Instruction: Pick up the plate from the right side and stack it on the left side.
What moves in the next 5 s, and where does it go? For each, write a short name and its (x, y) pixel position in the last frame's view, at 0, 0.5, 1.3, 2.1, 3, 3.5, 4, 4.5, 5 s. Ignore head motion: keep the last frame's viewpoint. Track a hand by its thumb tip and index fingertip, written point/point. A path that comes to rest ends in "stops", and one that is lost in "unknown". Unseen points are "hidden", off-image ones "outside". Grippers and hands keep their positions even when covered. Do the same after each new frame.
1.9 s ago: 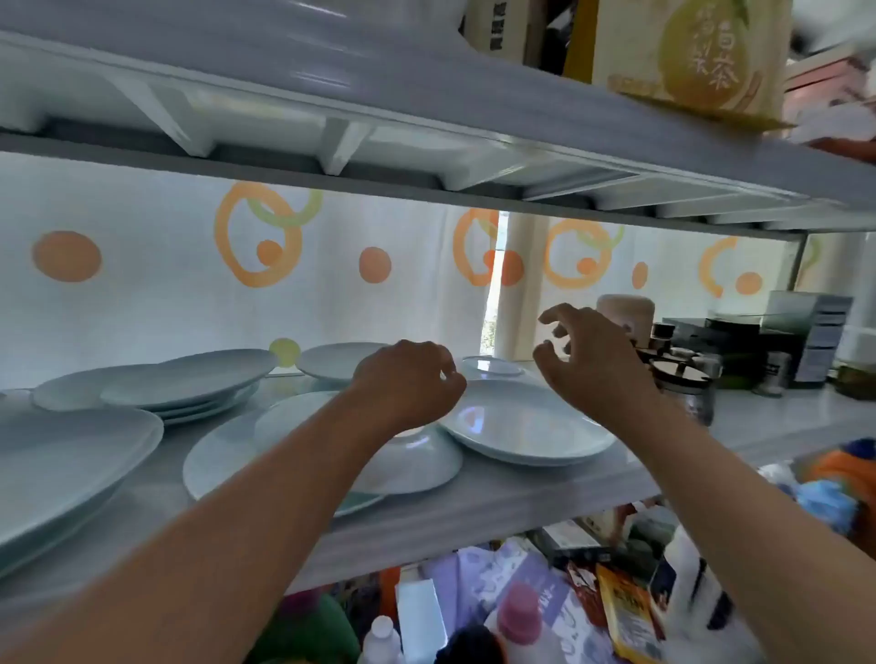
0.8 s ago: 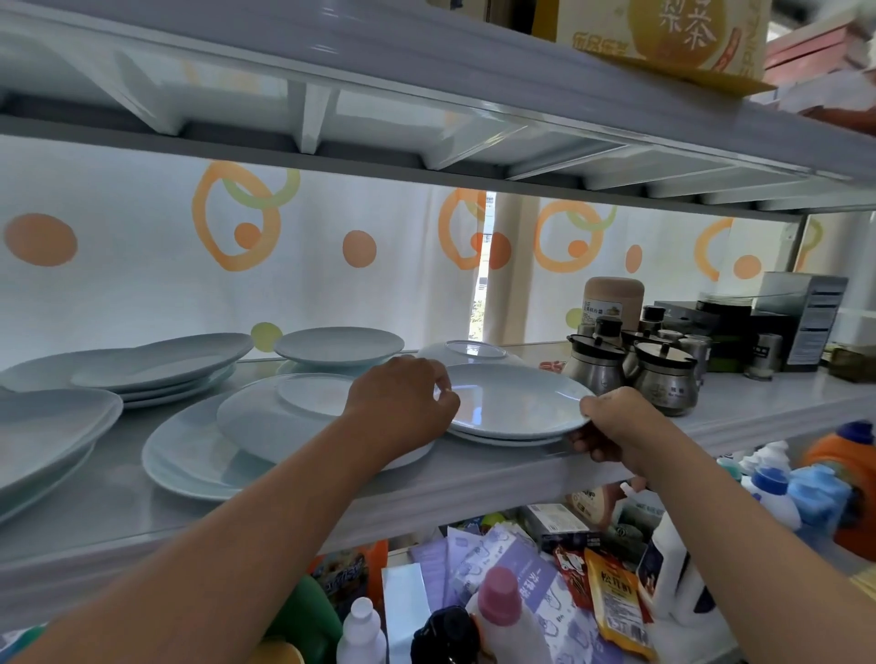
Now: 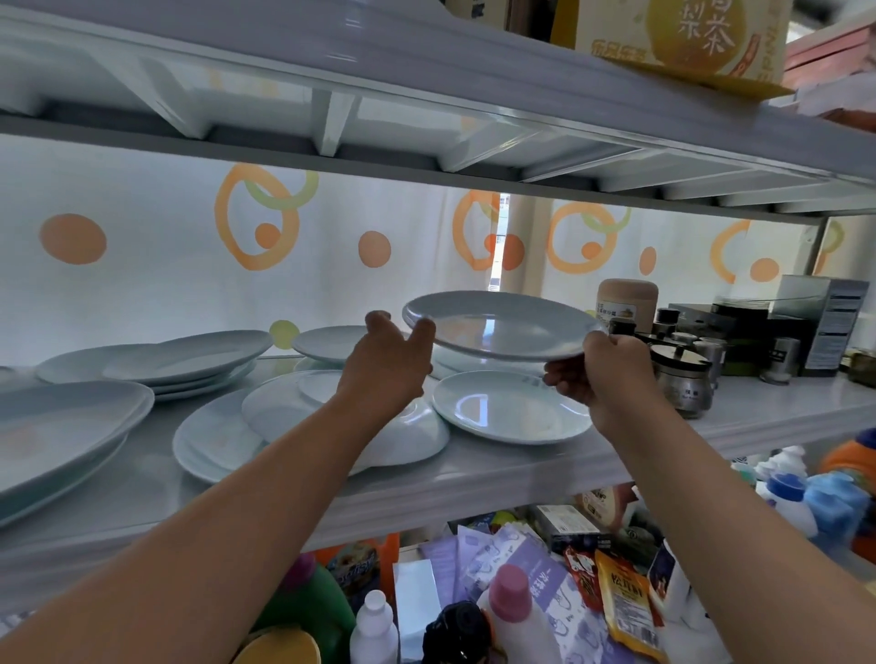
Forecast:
large pale blue plate: (504, 326) (401, 319) outside outside outside stops
large pale blue plate with lettering: (335, 415) (335, 415) (335, 415) (335, 415) (335, 415) (335, 415) (335, 415) (330, 408) (316, 359)
left hand: (426, 314)/(396, 318) (330, 331)/(341, 331) outside outside outside (242, 390)/(243, 374) (264, 400)/(268, 381) (236, 390)/(236, 387) (241, 398)/(247, 398)
right hand: (587, 338)/(563, 343) (487, 337)/(470, 329) (288, 335)/(274, 339) (202, 353)/(187, 355) (219, 370)/(201, 371) (354, 411)/(356, 374) (365, 482)/(356, 404) (381, 435)/(380, 418) (397, 389)/(401, 385)

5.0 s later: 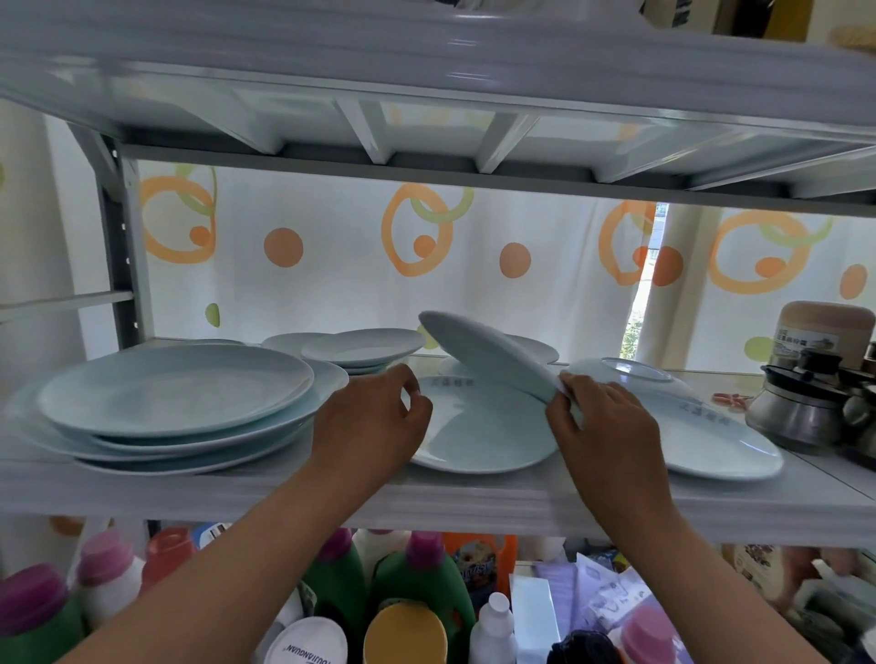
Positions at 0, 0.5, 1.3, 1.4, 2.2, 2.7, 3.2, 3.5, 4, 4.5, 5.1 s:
large pale blue plate with lettering: (495, 356) (585, 309) (447, 332) (417, 328) (222, 360) (220, 368) (196, 385) stops
large pale blue plate with lettering: (472, 424) (472, 424) (472, 424) (472, 424) (472, 424) (472, 424) (472, 424) (472, 424) (472, 424) (477, 370) (413, 337)
left hand: (421, 384)/(422, 385) (445, 382)/(445, 381) (371, 357)/(394, 353) (340, 348)/(365, 349) (144, 370)/(170, 379) (147, 373)/(181, 363) (261, 340)/(271, 343) (358, 349)/(369, 347) (388, 376)/(395, 358) (382, 346)/(374, 349) (334, 359)/(357, 348)
right hand: (560, 394)/(562, 391) (664, 349)/(660, 399) (530, 363)/(512, 377) (515, 359)/(495, 373) (456, 360)/(442, 371) (455, 360)/(443, 368) (478, 375)/(467, 373) (540, 413)/(535, 412) (528, 442)/(533, 453) (545, 405)/(539, 408) (513, 367)/(494, 369)

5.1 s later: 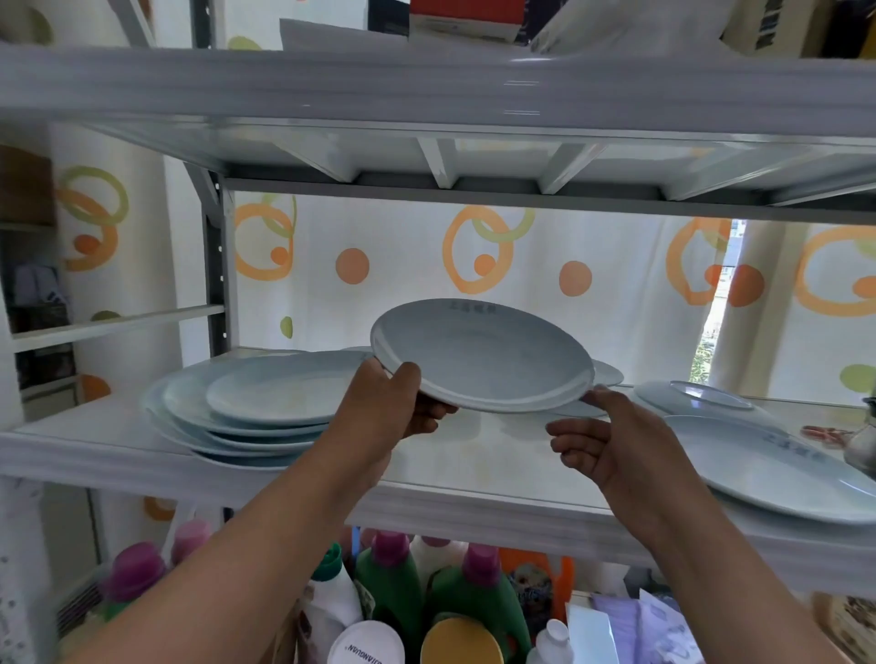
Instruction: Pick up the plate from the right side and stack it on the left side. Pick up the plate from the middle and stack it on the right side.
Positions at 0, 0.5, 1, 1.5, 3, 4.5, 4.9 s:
large pale blue plate with lettering: (482, 355) (397, 335) (295, 362) (284, 373) (381, 374) stops
small pale blue plate: (701, 400) (701, 400) (701, 400) (701, 400) (701, 400) (663, 389) (695, 382)
left hand: (411, 373)/(431, 363) (316, 355)/(335, 342) (203, 368)/(226, 369) (179, 377)/(186, 390) (585, 366)/(590, 378) (622, 380)/(620, 381) (623, 375)/(626, 374)
right hand: (584, 388)/(564, 389) (526, 398)/(510, 393) (484, 402)/(468, 395) (473, 409)/(458, 401) (674, 395)/(655, 375) (663, 411)/(667, 392) (697, 372)/(688, 372)

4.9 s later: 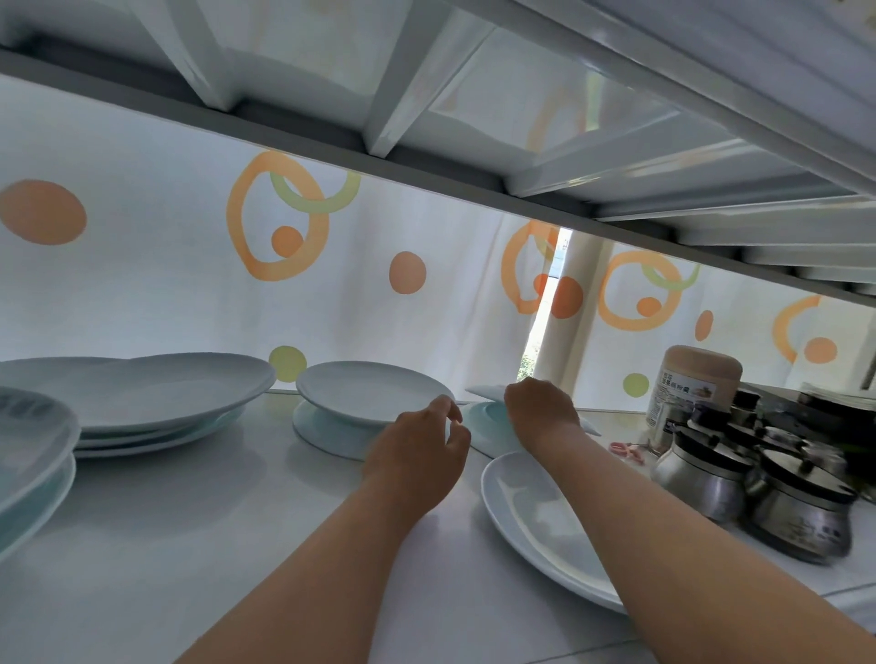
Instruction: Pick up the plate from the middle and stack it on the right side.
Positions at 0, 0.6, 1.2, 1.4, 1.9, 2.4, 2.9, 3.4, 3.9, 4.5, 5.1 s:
small pale blue plate: (527, 407) (559, 340) (650, 456) (639, 506) (631, 527) (607, 543) stops
small pale blue plate: (493, 427) (493, 427) (493, 427) (493, 427) (493, 427) (493, 427) (493, 427) (483, 435) (537, 428) (531, 372) (620, 381)
left hand: (456, 412)/(459, 407) (469, 402)/(476, 404) (481, 411)/(494, 420) (479, 417)/(494, 426) (481, 420)/(492, 424) (454, 425)/(474, 432) (433, 424)/(444, 418) (453, 418)/(463, 413) (479, 384)/(476, 381) (474, 378)/(476, 364) (526, 400)/(532, 381)
right hand: (530, 398)/(520, 395) (622, 346)/(627, 364) (761, 513)/(745, 512) (757, 560)/(735, 561) (756, 563)/(750, 552) (554, 443)/(561, 420) (468, 448)/(480, 418) (488, 435)/(484, 421) (485, 432)/(476, 416) (534, 349)/(537, 335) (705, 395)/(704, 416)

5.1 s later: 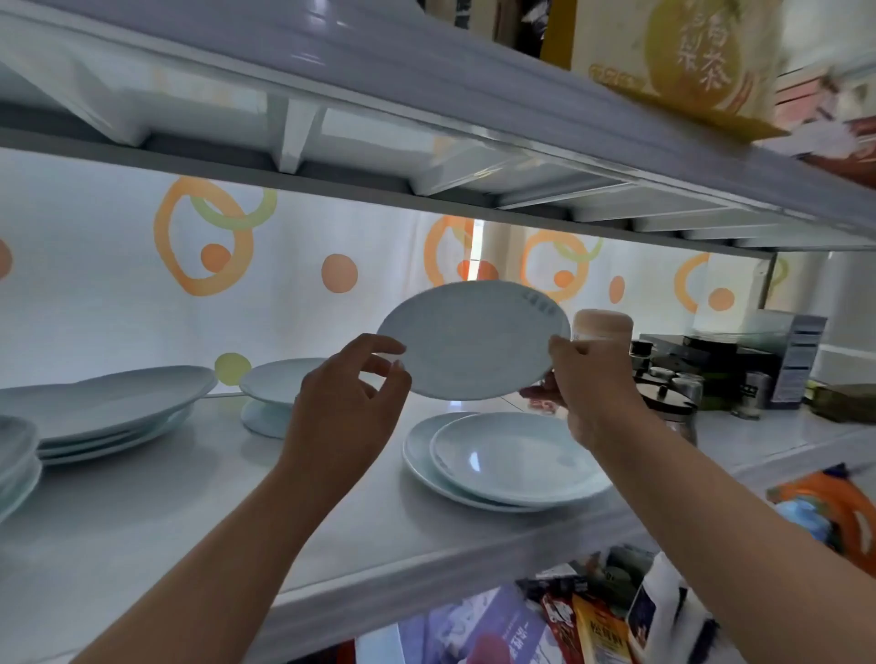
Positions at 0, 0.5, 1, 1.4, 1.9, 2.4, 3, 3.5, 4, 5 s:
small pale blue plate: (472, 340) (486, 436) (469, 440) (478, 448) stops
small pale blue plate: (294, 379) (294, 379) (294, 379) (294, 379) (294, 379) (294, 379) (311, 378) (343, 347) (457, 370) (527, 433)
left hand: (401, 362)/(407, 347) (379, 425)/(389, 410) (366, 442)/(375, 434) (329, 434)/(341, 425) (307, 410)/(318, 401) (276, 369)/(270, 360) (264, 383)/(268, 367) (275, 370)/(279, 351) (372, 378)/(373, 361) (446, 422)/(440, 400)
right hand: (551, 343)/(544, 358) (549, 442)/(543, 431) (543, 435)/(540, 424) (541, 447)/(544, 458) (418, 412)/(420, 411) (336, 383)/(359, 378) (329, 398)/(349, 395) (370, 361)/(395, 346) (498, 376)/(492, 369) (594, 443)/(610, 415)

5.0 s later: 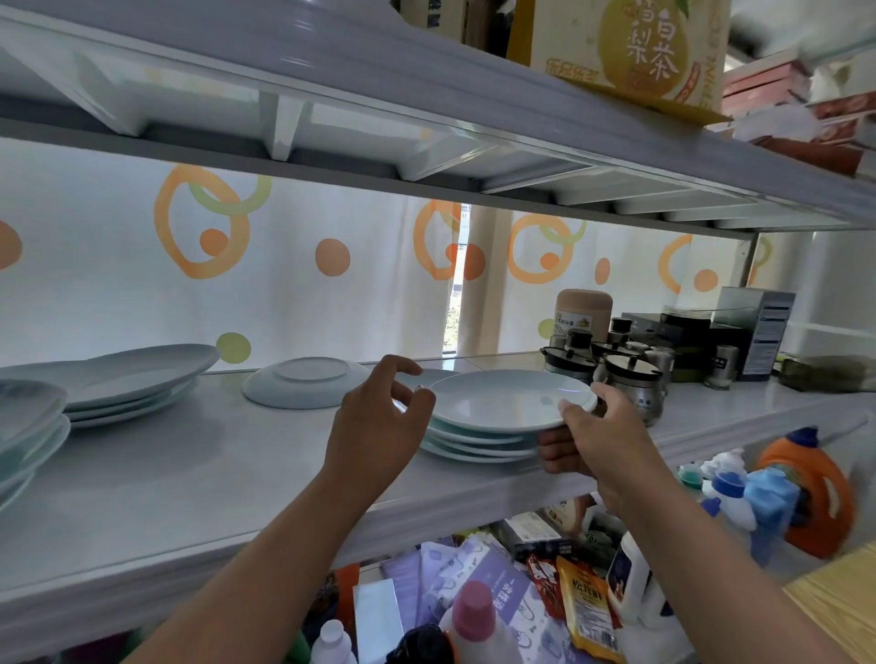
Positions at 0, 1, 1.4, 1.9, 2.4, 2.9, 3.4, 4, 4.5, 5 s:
small pale blue plate: (309, 382) (309, 382) (309, 382) (297, 374) (299, 367) (276, 330) (351, 297) (464, 362) (465, 377) (463, 375)
left hand: (426, 382)/(421, 364) (269, 350)/(270, 336) (250, 350)/(246, 338) (253, 360)/(256, 347) (247, 354)/(248, 342) (243, 339)/(248, 332) (298, 324)/(299, 309) (393, 349)/(394, 334) (411, 359)/(410, 348) (413, 370)/(410, 356)
right hand: (559, 401)/(576, 378) (304, 397)/(301, 375) (256, 406)/(273, 368) (270, 403)/(271, 388) (276, 379)/(283, 369) (331, 378)/(314, 361) (433, 290)/(421, 312) (502, 369)/(495, 354) (506, 384)/(501, 372) (493, 382)/(506, 356)

